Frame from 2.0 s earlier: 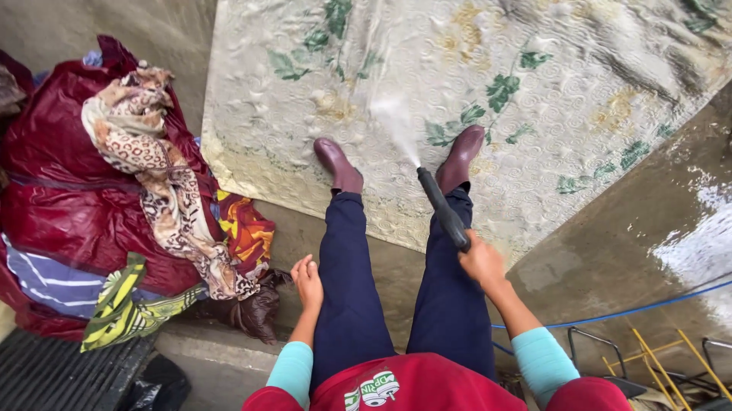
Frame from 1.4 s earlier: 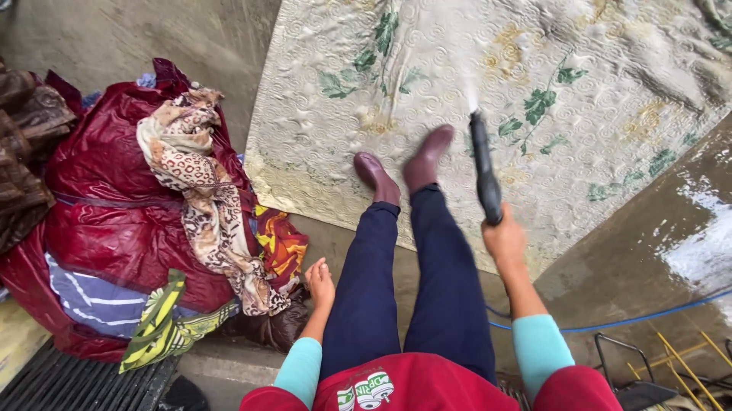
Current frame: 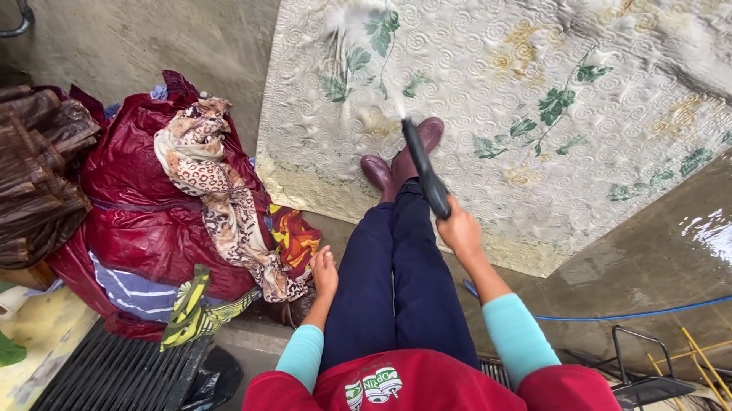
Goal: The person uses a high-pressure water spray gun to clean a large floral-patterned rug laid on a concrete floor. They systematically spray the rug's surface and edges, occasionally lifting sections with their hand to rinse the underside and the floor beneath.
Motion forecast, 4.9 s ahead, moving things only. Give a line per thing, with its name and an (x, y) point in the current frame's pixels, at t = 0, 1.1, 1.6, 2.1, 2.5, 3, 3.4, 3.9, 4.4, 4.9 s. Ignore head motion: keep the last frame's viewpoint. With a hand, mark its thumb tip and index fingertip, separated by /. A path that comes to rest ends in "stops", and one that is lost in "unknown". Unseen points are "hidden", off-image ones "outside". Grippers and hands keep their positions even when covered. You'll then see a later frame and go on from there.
black pressure spray gun: (428, 174) (413, 119) (362, 185) (348, 120) (309, 145) (298, 140) (278, 130) (286, 107) (290, 117) (308, 83)
left hand: (328, 250)/(328, 243) (325, 254)/(326, 247) (294, 253)/(295, 243) (251, 244)/(253, 235) (237, 232)/(242, 224) stops
right hand: (442, 218)/(445, 204) (421, 173)/(431, 161) (387, 223)/(389, 209) (356, 169)/(365, 159) (322, 189)/(329, 177) (311, 181)/(320, 170) (291, 173)/(300, 158) (296, 156)/(302, 148) (303, 163)/(313, 154) (314, 127)/(322, 119)

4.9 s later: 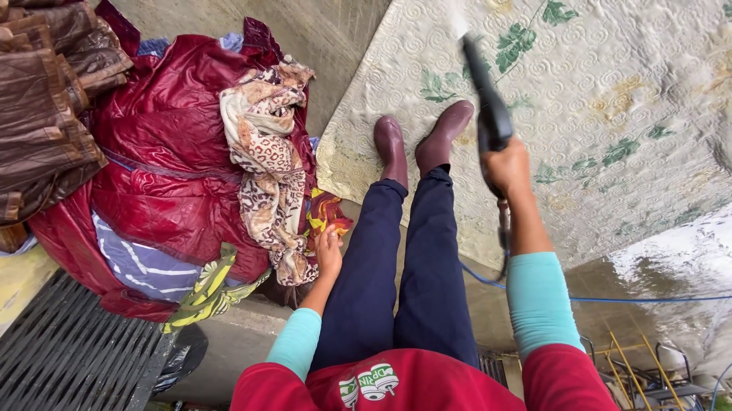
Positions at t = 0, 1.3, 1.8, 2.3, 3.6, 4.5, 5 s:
black pressure spray gun: (491, 108) (519, 142) (486, 178) (479, 166) (451, 184) (499, 132) (582, 12)
cream floral quilted rug: (555, 120) (469, 105) (485, 108) (490, 110) (480, 111) (561, 92) (561, 92)
left hand: (332, 231)/(333, 223) (366, 88)/(361, 85) (382, 110)/(388, 87) (383, 114)/(388, 93) (380, 131)/(375, 112) (362, 197)/(358, 190) (348, 158)/(351, 151)
right hand: (487, 155)/(490, 147) (507, 186)/(510, 181) (486, 215)/(495, 221) (479, 202)/(491, 210) (462, 215)/(467, 214) (501, 177)/(508, 174) (563, 82)/(573, 75)

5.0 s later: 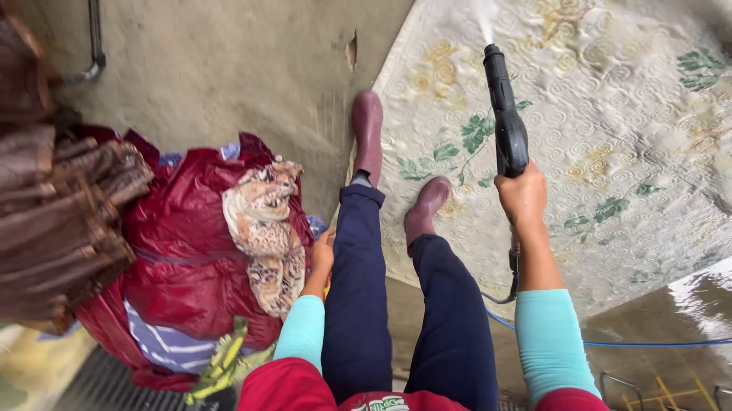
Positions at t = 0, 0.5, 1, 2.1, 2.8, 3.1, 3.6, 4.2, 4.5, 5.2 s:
black pressure spray gun: (508, 121) (516, 116) (544, 18) (558, 103) (514, 66) (474, 117) (478, 124) (510, 90) (525, 78) (507, 90)
cream floral quilted rug: (560, 131) (560, 131) (560, 131) outside (589, 6) (589, 6) (589, 6) (589, 6) (584, 16) (594, 30)
left hand: (331, 238)/(335, 230) (278, 185)/(279, 174) (338, 107)/(340, 96) (412, 30)/(415, 17) (364, 34)/(366, 23) outside outside outside (426, 23)/(414, 12) (428, 43)/(435, 34)
right hand: (501, 181)/(512, 172) (494, 170)/(518, 166) (517, 77)/(545, 79) (552, 164)/(582, 147) (508, 109)/(531, 106) (482, 157)/(498, 146) (481, 166)/(500, 155) (503, 136)/(529, 131) (514, 130)/(536, 121) (498, 137)/(523, 137)

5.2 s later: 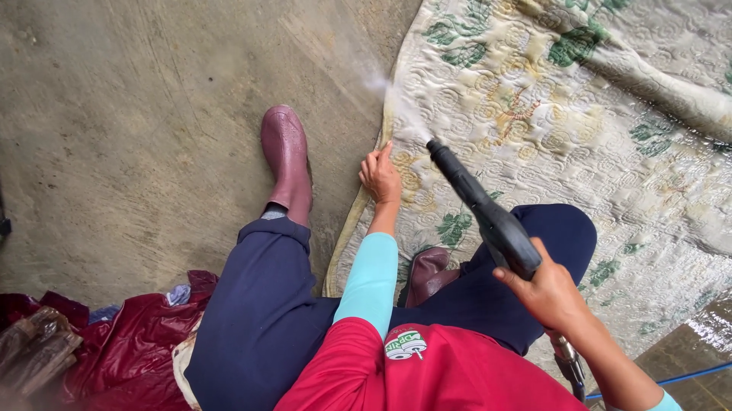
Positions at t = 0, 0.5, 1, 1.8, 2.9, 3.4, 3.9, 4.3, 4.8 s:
black pressure spray gun: (487, 212) (469, 225) (470, 218) (459, 233) (454, 255) (508, 209) (553, 186) (531, 204) (536, 134)
cream floral quilted rug: (566, 148) (548, 153) (545, 148) (544, 146) (551, 158) (578, 176) (609, 132) (602, 130) (614, 123)
left hand: (385, 156)/(391, 147) (378, 172)/(375, 168) (374, 176)/(378, 169) (380, 173)/(375, 175) (348, 193)/(351, 187) (348, 10)/(345, 10) (397, 96)/(393, 90) (417, 112)/(422, 91) (425, 110)/(424, 102)
right hand: (493, 270)/(519, 262) (478, 274)/(502, 266) (481, 275)/(504, 261) (473, 286)/(496, 272) (476, 303)/(496, 287) (517, 267)/(536, 252) (553, 249)/(571, 225) (535, 263)/(559, 253) (528, 199)/(559, 189)

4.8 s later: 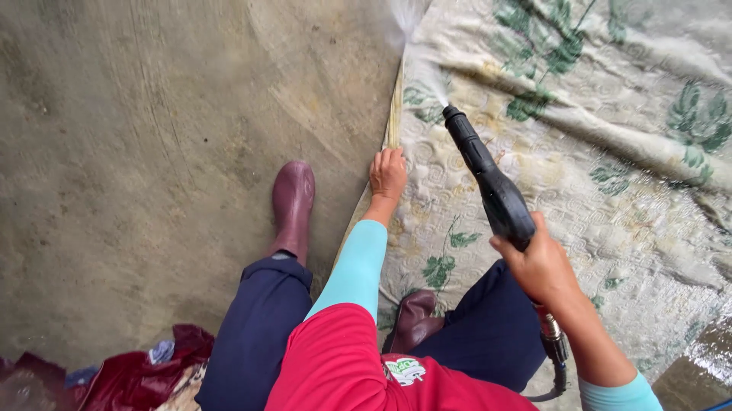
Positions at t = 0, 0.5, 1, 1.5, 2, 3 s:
black pressure spray gun: (493, 183) (511, 191) (502, 202) (491, 194) (504, 151) (528, 137)
cream floral quilted rug: (560, 171) (611, 152) (601, 158) (608, 150) (599, 154) (600, 133)
left hand: (401, 161)/(399, 154) (391, 104)/(397, 100) (413, 123)/(418, 99) (416, 127)/(419, 109) (421, 117)/(414, 115) (445, 68)/(452, 47)
right hand: (492, 241)/(519, 230) (513, 250)/(530, 237) (502, 259)/(524, 247) (491, 240)/(515, 235) (500, 202)/(527, 197) (524, 195)/(553, 190)

